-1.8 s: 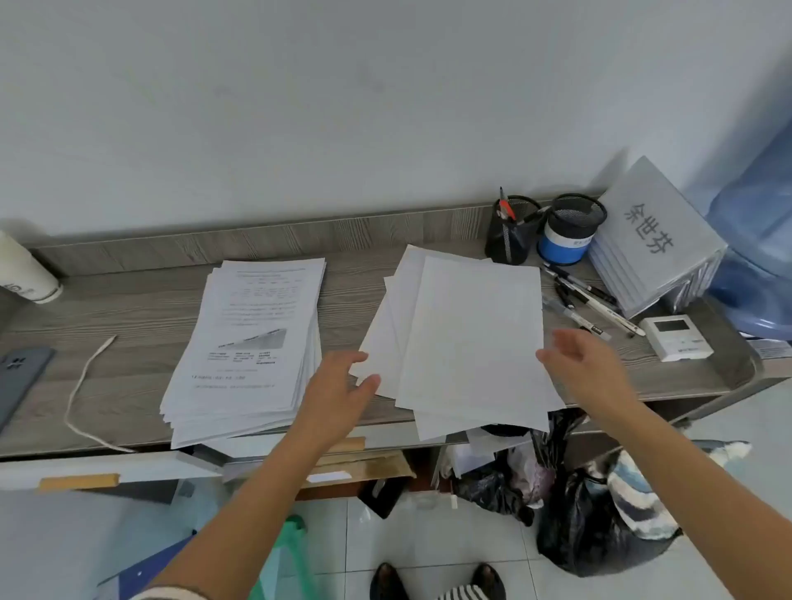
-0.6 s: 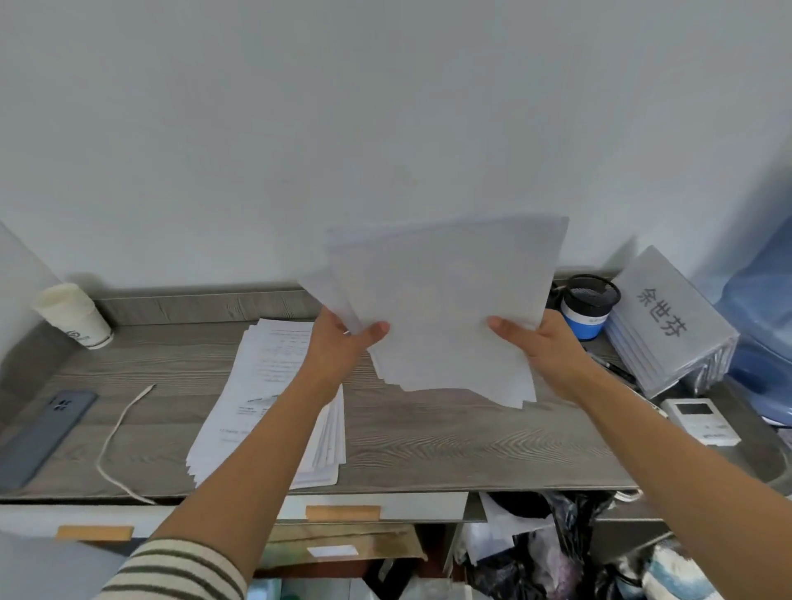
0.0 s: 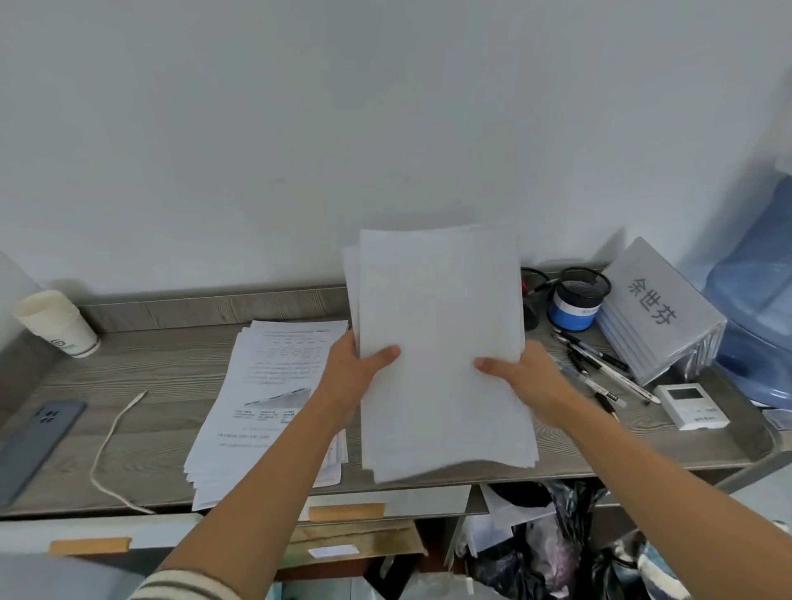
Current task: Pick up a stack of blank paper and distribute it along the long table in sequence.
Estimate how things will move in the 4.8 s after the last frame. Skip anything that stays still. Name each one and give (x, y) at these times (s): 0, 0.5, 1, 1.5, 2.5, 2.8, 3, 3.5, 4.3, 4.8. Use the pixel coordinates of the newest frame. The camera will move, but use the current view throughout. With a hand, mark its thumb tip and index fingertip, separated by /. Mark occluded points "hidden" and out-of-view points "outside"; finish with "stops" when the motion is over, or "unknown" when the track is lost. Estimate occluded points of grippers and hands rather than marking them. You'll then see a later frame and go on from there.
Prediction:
stack of blank white paper: (442, 353) (367, 496) outside hidden hidden hidden hidden hidden hidden hidden
left hand: (398, 349)/(388, 332) (314, 497)/(308, 478) outside unknown
right hand: (475, 363)/(474, 348) (401, 458)/(392, 444) outside unknown

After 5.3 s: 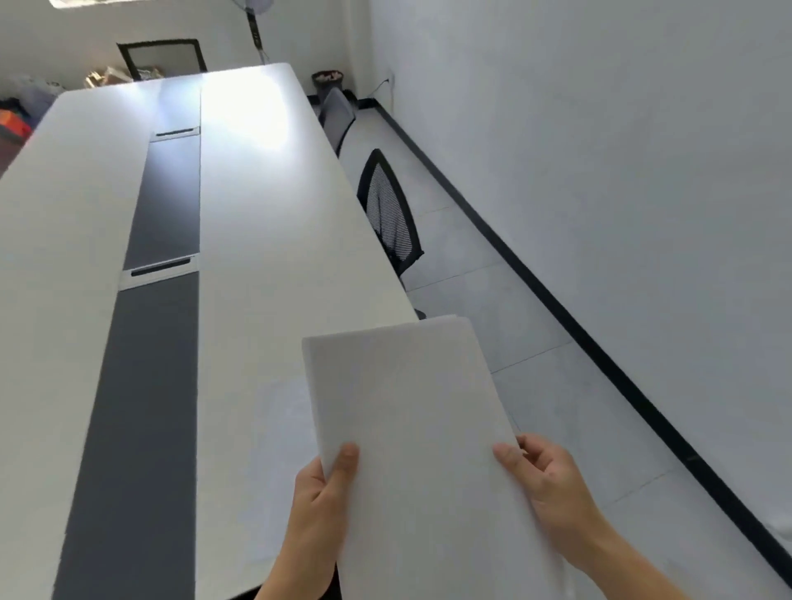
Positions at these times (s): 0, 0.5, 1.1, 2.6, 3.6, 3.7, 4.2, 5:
stack of blank white paper: (421, 460) (620, 368) (552, 198) (382, 96) (353, 139) (352, 141) (349, 134) (406, 73)
left hand: (356, 448)/(376, 458) (571, 362)/(581, 367) (522, 188)/(524, 192) (365, 96)/(364, 100) (348, 134)/(347, 147) (346, 138)/(346, 149) (331, 133)/(332, 139) (388, 69)/(391, 72)
right hand: (496, 448)/(485, 454) (678, 365)/(671, 372) (610, 207)/(606, 209) (395, 84)/(398, 88) (333, 159)/(333, 155) (334, 165)/(333, 162) (347, 142)/(344, 145) (432, 86)/(429, 85)

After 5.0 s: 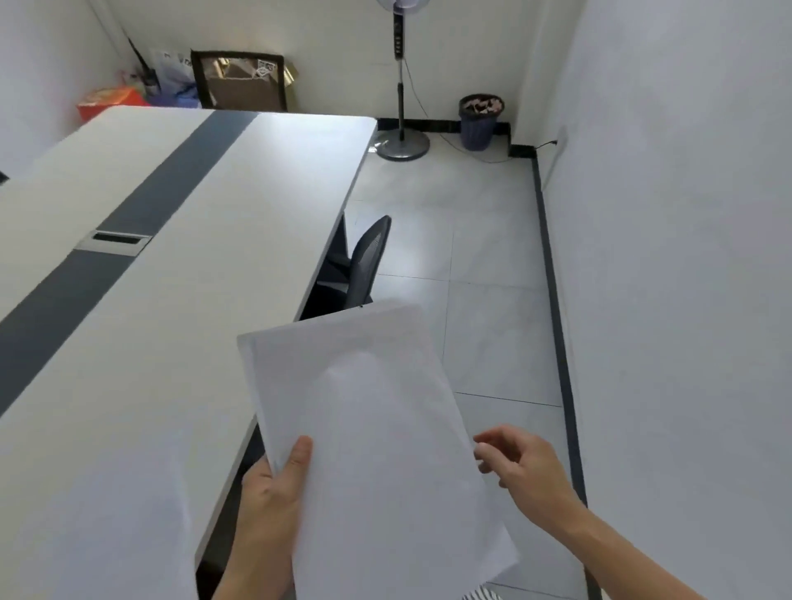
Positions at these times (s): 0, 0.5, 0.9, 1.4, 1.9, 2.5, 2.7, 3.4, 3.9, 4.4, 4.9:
stack of blank white paper: (371, 455) (445, 276) (446, 165) (432, 123) (369, 112) (294, 156) (296, 167) (332, 108) (410, 55) (376, 36) (332, 10)
blank white paper sheet: hidden hidden hidden hidden hidden (305, 164) (302, 186) (295, 175) (289, 167) stops
left hand: (309, 440)/(322, 443) (411, 254)/(409, 270) (410, 148)/(416, 156) (399, 120)/(405, 124) (339, 118)/(343, 125) (268, 154)/(268, 167) (271, 167)/(271, 182) (306, 103)/(311, 111) (386, 50)/(391, 53) (357, 30)/(361, 39) (317, 5)/(320, 11)
right hand: (478, 451)/(472, 448) (549, 310)/(545, 305) (535, 208)/(531, 204) (477, 114)/(475, 114) (396, 102)/(404, 101) (324, 139)/(330, 141) (328, 165)/(328, 169) (381, 118)/(380, 119) (462, 80)/(461, 79) (428, 47)/(426, 46) (378, 23)/(377, 21)

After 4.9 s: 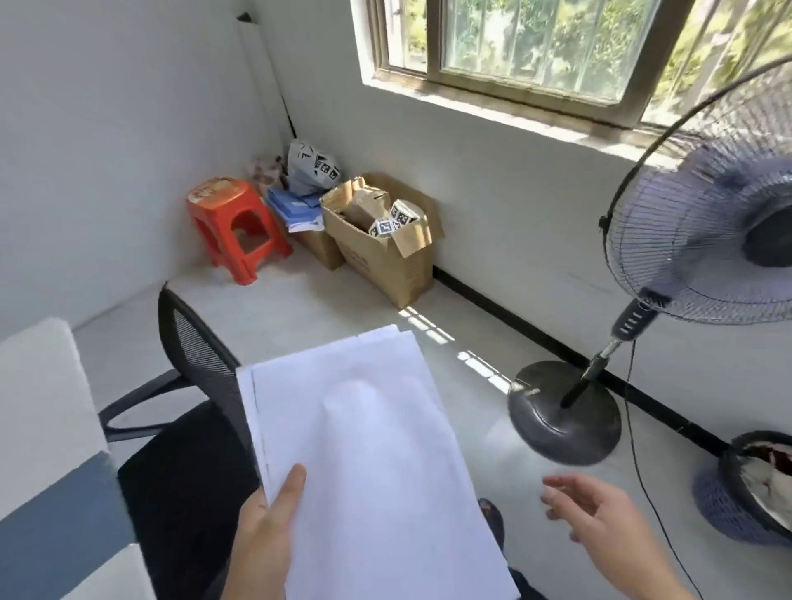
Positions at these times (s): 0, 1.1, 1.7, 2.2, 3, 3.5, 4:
stack of blank white paper: (369, 470) (182, 231) (114, 243) (45, 321) (39, 406) (49, 345) (79, 224)
blank white paper sheet: hidden hidden hidden (57, 328) (15, 419) outside outside
left hand: (307, 463)/(322, 463) (134, 238)/(145, 236) (75, 260)/(77, 262) (13, 340)/(24, 345) (15, 439)/(31, 433) (9, 371)/(21, 378) (48, 234)/(53, 239)
right hand: (545, 501)/(542, 495) (249, 213)/(247, 218) (126, 221)/(129, 225) (28, 281)/(40, 285) (53, 380)/(57, 386) (63, 339)/(64, 343) (146, 212)/(141, 213)

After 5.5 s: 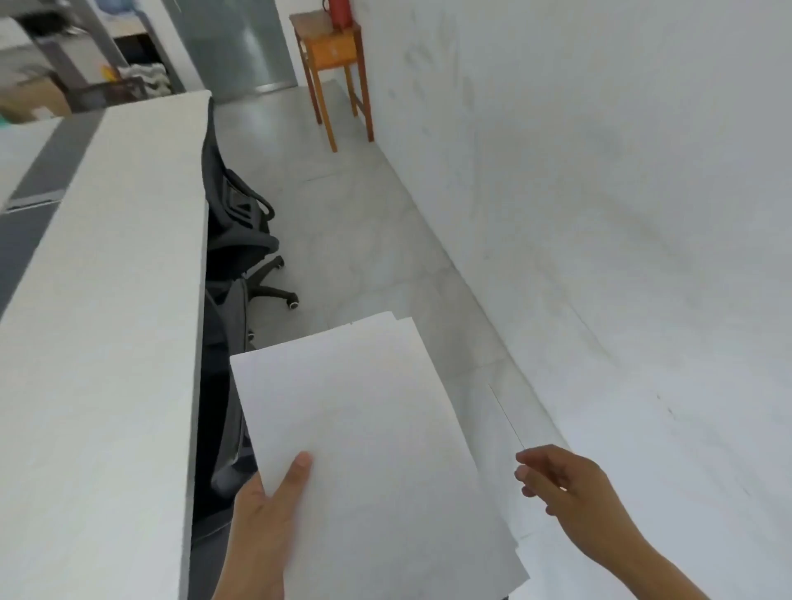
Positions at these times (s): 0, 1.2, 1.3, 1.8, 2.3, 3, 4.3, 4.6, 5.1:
stack of blank white paper: (371, 464) (230, 306) (228, 320) (144, 405) (111, 532) (109, 354) (227, 116) (222, 106) (201, 98)
blank white paper sheet: hidden hidden hidden (114, 252) (115, 346) (102, 261) hidden hidden hidden
left hand: (310, 454)/(318, 457) (175, 279)/(191, 284) (174, 292)/(189, 294) (80, 382)/(106, 380) (50, 536)/(65, 525) (73, 301)/(96, 303) (207, 63)/(217, 75) (199, 57)/(208, 66) (183, 43)/(189, 51)
right hand: (521, 476)/(516, 469) (241, 222)/(246, 229) (240, 238)/(239, 240) (155, 249)/(178, 251) (173, 328)/(179, 331) (225, 245)/(223, 245) (291, 106)/(289, 103) (270, 94)/(269, 93) (211, 52)/(207, 71)

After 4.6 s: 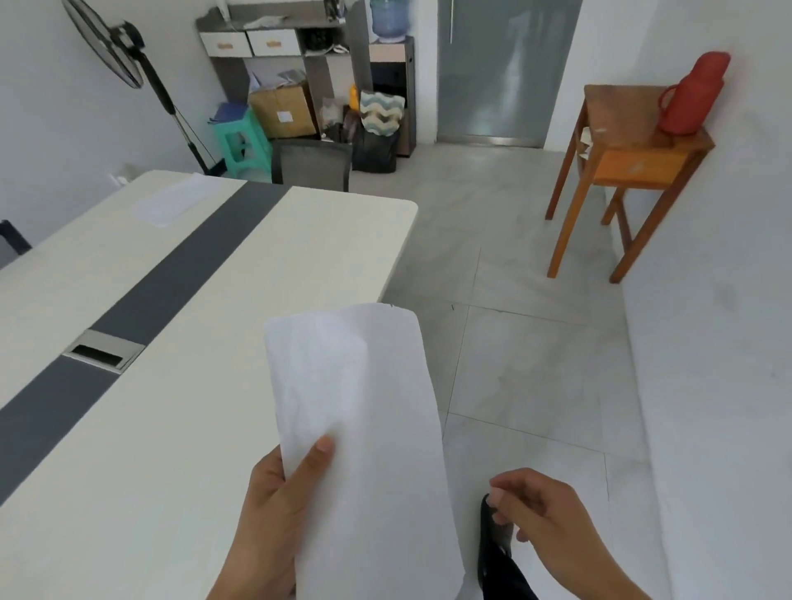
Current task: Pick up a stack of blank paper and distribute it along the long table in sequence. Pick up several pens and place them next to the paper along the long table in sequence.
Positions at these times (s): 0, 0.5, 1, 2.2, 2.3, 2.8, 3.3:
stack of blank white paper: (365, 452) (348, 364) (282, 353) (293, 343) (293, 343) (293, 343) hidden
left hand: (332, 441)/(354, 446) (336, 321)/(348, 330) (220, 380)/(235, 373) (249, 369)/(252, 361) (267, 343)/(269, 336) (419, 240)/(421, 236) (441, 188)/(442, 186)
right hand: (493, 501)/(490, 498) (404, 319)/(383, 328) (310, 297)/(318, 306) (347, 292)/(346, 295) (369, 278)/(368, 280) (495, 241)/(493, 238) (511, 178)/(509, 176)

